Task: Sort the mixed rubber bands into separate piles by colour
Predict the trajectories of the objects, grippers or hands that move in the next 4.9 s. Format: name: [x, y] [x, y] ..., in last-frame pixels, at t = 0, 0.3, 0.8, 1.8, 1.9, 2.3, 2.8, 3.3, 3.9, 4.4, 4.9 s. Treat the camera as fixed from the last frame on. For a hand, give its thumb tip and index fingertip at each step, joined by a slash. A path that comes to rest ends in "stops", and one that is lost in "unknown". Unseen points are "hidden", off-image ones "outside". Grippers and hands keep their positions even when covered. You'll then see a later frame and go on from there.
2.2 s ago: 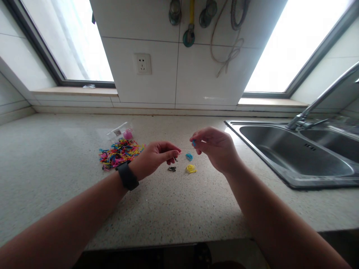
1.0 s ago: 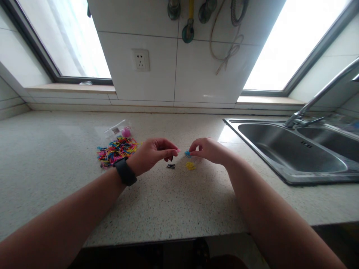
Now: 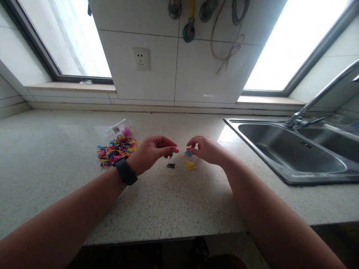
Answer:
black rubber band: hidden [180, 147] [180, 147] [180, 142] [180, 142] [174, 148] [171, 164] hidden hidden hidden hidden
left hand: [179, 150]/[177, 148] [176, 147]/[174, 141] [179, 148]/[176, 141] [176, 147]/[178, 141] [176, 147]/[176, 141] [170, 151]/[173, 137] [168, 165]/[173, 159] [162, 153]/[164, 149] [134, 142]/[135, 140] [133, 150]/[135, 149] [134, 148]/[133, 148]
right hand: [188, 149]/[187, 148] [186, 146]/[186, 147] [181, 150]/[183, 149] [191, 135]/[187, 138] [189, 137]/[186, 140] [188, 137]/[185, 141] [184, 145]/[183, 149] [183, 146]/[182, 150] [182, 147]/[183, 151] stops

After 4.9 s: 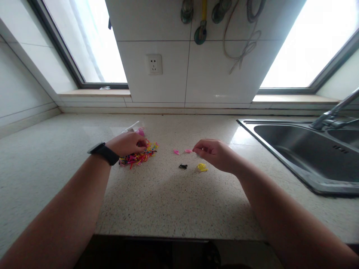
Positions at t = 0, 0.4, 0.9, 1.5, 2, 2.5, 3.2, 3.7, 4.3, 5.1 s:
yellow rubber band: hidden [161, 139] [188, 155] [190, 154] [197, 146] [204, 140] [202, 165] hidden hidden hidden
yellow rubber band: hidden hidden hidden hidden hidden hidden [189, 159] [191, 155] [190, 157] [201, 147]
left hand: [147, 149]/[147, 149] [161, 143]/[160, 142] [184, 161]/[185, 158] [187, 160]/[188, 156] [186, 156]/[186, 150] [186, 161]/[187, 153] [186, 162]/[186, 155] [187, 159]/[187, 150] [187, 159]/[184, 151] [184, 163]/[183, 162]
right hand: [195, 151]/[195, 154] [194, 151]/[193, 154] [191, 157]/[192, 153] [190, 156]/[192, 155] [199, 146]/[199, 143] [206, 142]/[206, 139] [205, 165]/[203, 165] [194, 156]/[195, 155] [190, 159]/[191, 157] [202, 148]/[204, 150]

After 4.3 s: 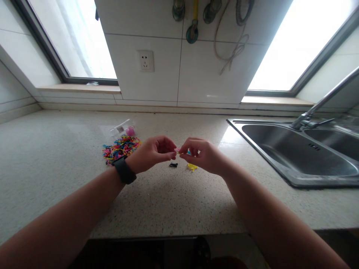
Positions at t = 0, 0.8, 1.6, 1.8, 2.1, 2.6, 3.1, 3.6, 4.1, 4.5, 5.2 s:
yellow rubber band: [180, 155] [191, 145] hidden hidden hidden hidden hidden hidden hidden hidden hidden
left hand: [177, 157]/[175, 150] [174, 161]/[174, 161] [135, 127]/[136, 128] [130, 131]/[129, 131] [128, 136]/[127, 136] [130, 138]/[129, 138] [132, 132]/[132, 133] [137, 131]/[138, 130] [133, 130]/[133, 128] [133, 132]/[134, 129] [135, 136]/[134, 129]
right hand: [180, 157]/[181, 156] [191, 146]/[194, 148] [193, 150]/[193, 152] [193, 149]/[193, 152] [193, 151]/[192, 153] [191, 153]/[191, 155] stops

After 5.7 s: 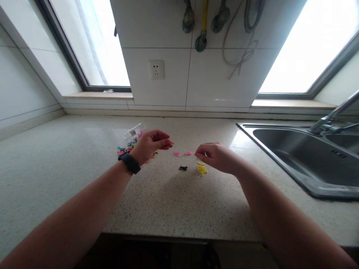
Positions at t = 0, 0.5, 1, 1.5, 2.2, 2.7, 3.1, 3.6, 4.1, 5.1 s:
orange rubber band: [172, 143] [179, 147] [175, 159] [168, 167] stops
left hand: [171, 141]/[168, 139] [180, 143]/[176, 141] [175, 158]/[176, 155] [168, 167]/[172, 163] [148, 139]/[148, 137] [147, 149]/[150, 146] [147, 147]/[148, 144] [139, 148]/[137, 148] [140, 146]/[138, 148] [143, 138]/[144, 138]

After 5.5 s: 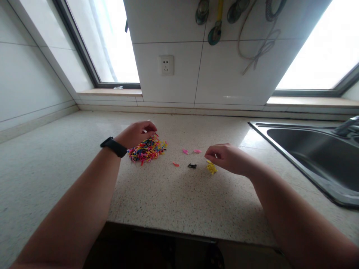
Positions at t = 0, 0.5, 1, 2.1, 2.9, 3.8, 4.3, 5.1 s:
yellow rubber band: hidden hidden hidden [193, 151] [201, 142] [222, 129] [225, 127] [219, 135]
blue rubber band: hidden hidden hidden [192, 145] [194, 144] [197, 147] [213, 155] hidden
left hand: [155, 134]/[156, 132] [155, 135]/[156, 134] [156, 133]/[157, 132] [191, 143]/[192, 141] [192, 142]/[190, 139] [199, 144]/[196, 144] [216, 153]/[215, 154] [169, 150]/[172, 150]
right hand: [209, 158]/[209, 160] [208, 158]/[209, 160] [208, 158]/[209, 161] [196, 154]/[195, 151] [200, 145]/[201, 145] [223, 130]/[219, 135] [225, 130]/[221, 134] [220, 141]/[217, 145]

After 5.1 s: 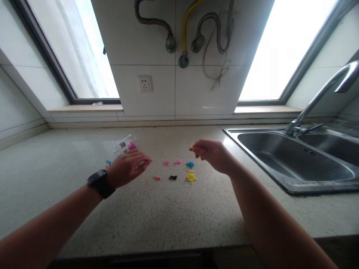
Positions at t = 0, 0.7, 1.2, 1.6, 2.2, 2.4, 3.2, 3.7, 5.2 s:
small tangle of mixed rubber bands: hidden hidden hidden hidden [130, 151] [129, 152] [136, 149] [160, 161] [164, 170]
left hand: [149, 164]/[152, 164] [126, 150]/[130, 150] [134, 157]/[135, 154] [132, 156]/[135, 155] [130, 150]/[130, 149] [130, 153]/[130, 150] [135, 149]/[134, 144] [156, 161]/[155, 155] [159, 172]/[159, 162]
right hand: [192, 151]/[191, 154] [188, 166]/[189, 168] [186, 162]/[187, 165] [186, 163]/[187, 166] [186, 163]/[188, 166] [187, 163]/[187, 166] [185, 163]/[186, 166] [170, 169]/[168, 158] [170, 172]/[172, 167]

